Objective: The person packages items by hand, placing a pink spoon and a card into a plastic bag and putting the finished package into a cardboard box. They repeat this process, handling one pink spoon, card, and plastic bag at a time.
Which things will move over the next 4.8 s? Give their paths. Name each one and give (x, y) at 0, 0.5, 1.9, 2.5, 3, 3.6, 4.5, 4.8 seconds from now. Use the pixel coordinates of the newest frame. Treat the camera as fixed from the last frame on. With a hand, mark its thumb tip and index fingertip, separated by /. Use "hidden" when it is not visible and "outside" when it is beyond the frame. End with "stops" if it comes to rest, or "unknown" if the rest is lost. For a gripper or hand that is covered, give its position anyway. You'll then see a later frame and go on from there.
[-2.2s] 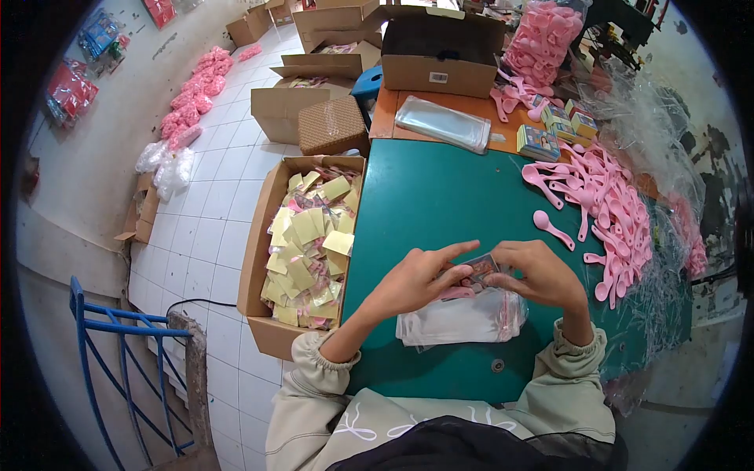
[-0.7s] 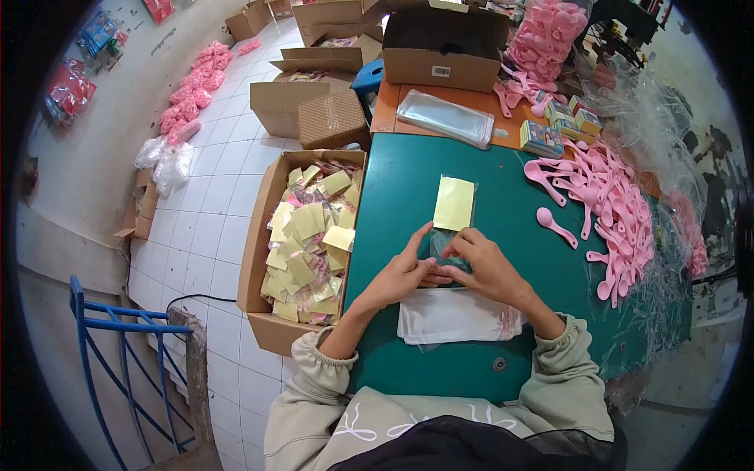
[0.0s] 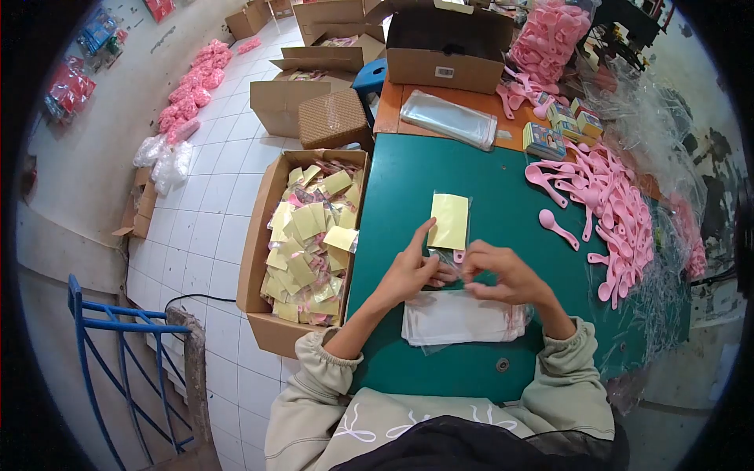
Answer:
clear plastic bag: (449, 232) (451, 233) (441, 219) (438, 223) hidden hidden hidden hidden
pink plastic spoon: (557, 228) (557, 228) (557, 228) (557, 228) (550, 229) (531, 237) (487, 260) (486, 249)
clear plastic bag: hidden hidden hidden hidden hidden (480, 272) (479, 265) (485, 253)
left hand: (440, 258)/(437, 224) (446, 263)/(457, 254) (436, 251)/(425, 244) (431, 255)/(429, 228) (372, 233)/(361, 216) (479, 265)/(474, 257) (478, 248)/(481, 240) (469, 242)/(477, 252)
right hand: (470, 289)/(472, 279) (604, 192)/(609, 174) (464, 234)/(473, 232) (465, 243)/(459, 224) (565, 240)/(561, 228) (550, 220)/(550, 203) (503, 243)/(510, 223) (518, 232)/(520, 213)

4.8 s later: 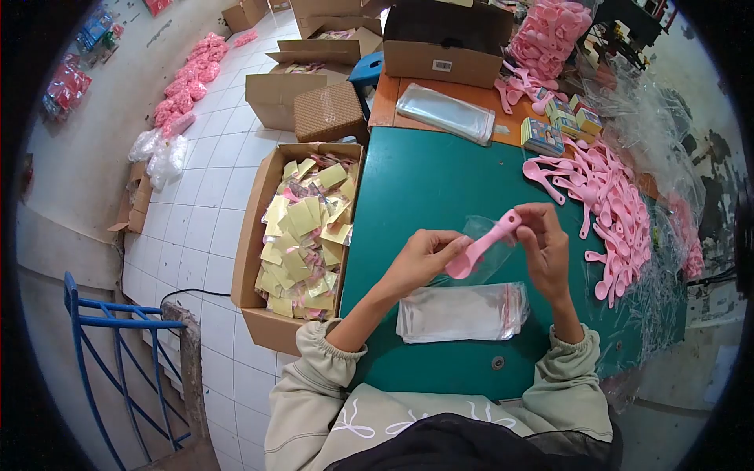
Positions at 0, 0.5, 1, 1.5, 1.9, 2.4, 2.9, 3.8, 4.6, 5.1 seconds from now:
pink plastic spoon: (482, 246) (435, 257) (429, 258) (430, 292) (431, 305) (459, 321) (460, 292) hidden hidden (462, 278)
clear plastic bag: (481, 250) (455, 233) (454, 236) (460, 266) (457, 286) (469, 303) (471, 274) (463, 250) (450, 253) (448, 259)
picture card with yellow back: hidden (538, 129) (541, 140) (527, 220) (495, 273) (476, 292) (468, 270) (460, 235) (450, 239) (446, 247)
left hand: (465, 239)/(473, 249) (443, 216)/(458, 225) (440, 220)/(454, 227) (451, 252)/(463, 260) (453, 270)/(455, 278) (476, 287)/(477, 258) (436, 279)/(440, 233) (434, 278)/(430, 246) (432, 285)/(431, 250) (430, 287)/(433, 260)
right hand: (515, 229)/(517, 210) (543, 128)/(541, 129) (553, 129)/(556, 127) (554, 214)/(561, 210) (515, 267)/(526, 251) (490, 298)/(486, 278) (501, 273)/(511, 263) (480, 287)/(477, 256) (443, 312)/(447, 301) (519, 305)/(526, 293)

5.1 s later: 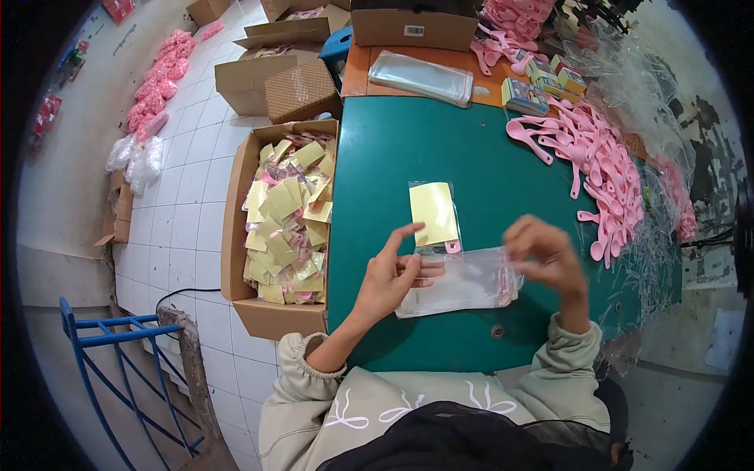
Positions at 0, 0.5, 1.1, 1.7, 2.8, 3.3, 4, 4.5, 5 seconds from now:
pink plastic spoon: (452, 245) (450, 243) (436, 261) (443, 262) (436, 267) (292, 212) stops
picture card with yellow back: (432, 213) (434, 210) (426, 219) (430, 223) (420, 224) hidden hidden hidden hidden
pink plastic spoon: (528, 139) (528, 139) (528, 139) (528, 139) (528, 139) (519, 144) (509, 214) (510, 188) (493, 200)
clear plastic bag: hidden hidden hidden hidden hidden hidden (450, 266) (455, 225) (464, 218)
left hand: (419, 257)/(419, 228) (427, 260)/(439, 249) (415, 273)/(417, 261) (418, 271)/(413, 260) (405, 267)/(403, 232) (393, 241)/(385, 217) (467, 247)/(462, 239) (455, 223)/(450, 209) (456, 221)/(454, 202)
right hand: (516, 270)/(522, 257) (581, 213)/(591, 183) (461, 265)/(465, 255) (455, 270)/(456, 261) (459, 249)/(457, 228) (532, 166)/(535, 155) (530, 192)/(528, 179) (534, 168)/(541, 151) (514, 181)/(523, 159)

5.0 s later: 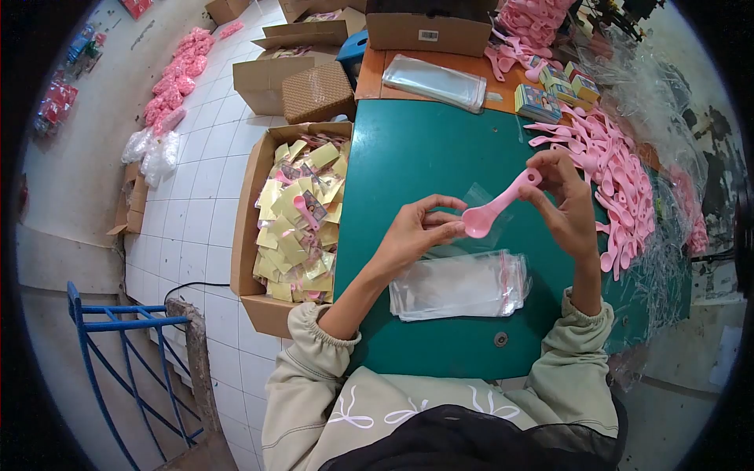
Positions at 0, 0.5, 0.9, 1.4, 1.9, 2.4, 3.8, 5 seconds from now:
pink plastic spoon: (500, 205) (455, 218) (408, 225) (406, 236) (441, 261) (457, 241) (462, 205) hidden
clear plastic bag: (471, 223) (464, 214) (433, 201) (439, 211) (461, 251) (465, 229) (450, 197) (445, 197)
picture card with yellow back: hidden hidden (534, 99) (543, 99) (488, 241) (473, 220) (448, 173) (445, 182)
left hand: (463, 225)/(462, 206) (451, 208)/(467, 216) (410, 187)/(432, 188) (426, 195)/(443, 198) (461, 236)/(466, 237) (431, 236)/(434, 194) (433, 219)/(423, 188) (435, 225)/(400, 174)
right hand: (522, 187)/(531, 164) (504, 235)/(492, 191) (554, 96)/(560, 101) (553, 94)/(558, 91) (503, 239)/(512, 223) (492, 226)/(509, 220) (470, 230)/(470, 196) (452, 261)/(453, 250)

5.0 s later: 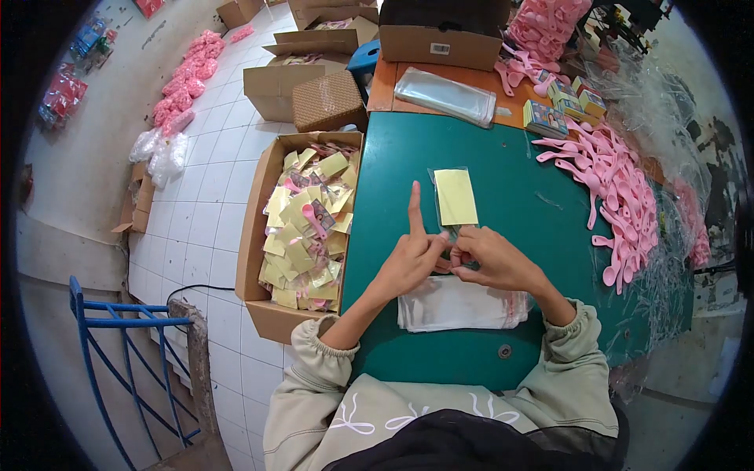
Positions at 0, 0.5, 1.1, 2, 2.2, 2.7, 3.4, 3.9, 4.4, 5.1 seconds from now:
pink plastic spoon: hidden (459, 234) (467, 228) (461, 227) (461, 228) (459, 229) (438, 228) hidden hidden hidden
clear plastic bag: (455, 212) (451, 221) (458, 220) (451, 202) (448, 201) (447, 201) (424, 198) hidden hidden hidden
picture card with yellow back: (455, 197) (451, 199) (456, 196) (452, 194) (448, 194) (447, 196) (424, 192) hidden hidden hidden
pink plastic spoon: hidden hidden hidden hidden hidden hidden hidden hidden (572, 204) (518, 251)
pink plastic spoon: hidden hidden hidden hidden hidden hidden hidden (545, 178) (548, 198) (548, 198)
left hand: (444, 239)/(411, 188) (434, 234)/(433, 205) (441, 230)/(454, 224) (442, 234)/(433, 229) (442, 231)/(431, 231) (437, 223)/(423, 217) (409, 222)/(402, 192) (292, 242)/(276, 223) (491, 286)/(489, 263) (472, 235)/(473, 230)
right hand: (459, 274)/(461, 264) (560, 261)/(566, 247) (481, 245)/(482, 219) (473, 234)/(475, 229) (469, 225)/(470, 226) (467, 219)/(476, 218) (511, 189)/(501, 169) (549, 182)/(546, 169) (581, 164)/(578, 156) (535, 224)/(536, 215)

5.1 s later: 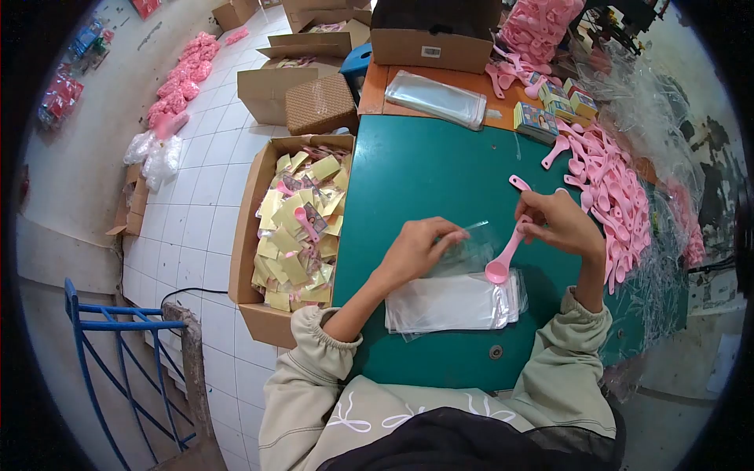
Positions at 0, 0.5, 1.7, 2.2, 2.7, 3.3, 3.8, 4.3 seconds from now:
pink plastic spoon: (508, 252) (496, 203) (436, 239) (441, 240) (438, 237) (434, 246) (447, 263) (441, 221)
clear plastic bag: (462, 250) (465, 244) (454, 209) (458, 210) (453, 209) (450, 231) (463, 251) (451, 209)
picture card with yellow back: hidden hidden hidden (544, 117) (505, 195) (501, 207) (468, 242) (460, 203)
left hand: (461, 237)/(462, 231) (456, 228)/(454, 206) (443, 183)/(463, 196) (444, 190)/(460, 198) (445, 198)/(463, 199) (442, 210)/(456, 209) (459, 239)/(466, 189) (423, 217)/(416, 177)
right hand: (524, 225)/(525, 216) (524, 180)/(534, 169) (534, 121)/(524, 128) (559, 123)/(569, 128) (532, 194)/(528, 184) (533, 202)/(527, 189) (490, 245)/(482, 232) (487, 213)/(505, 209)

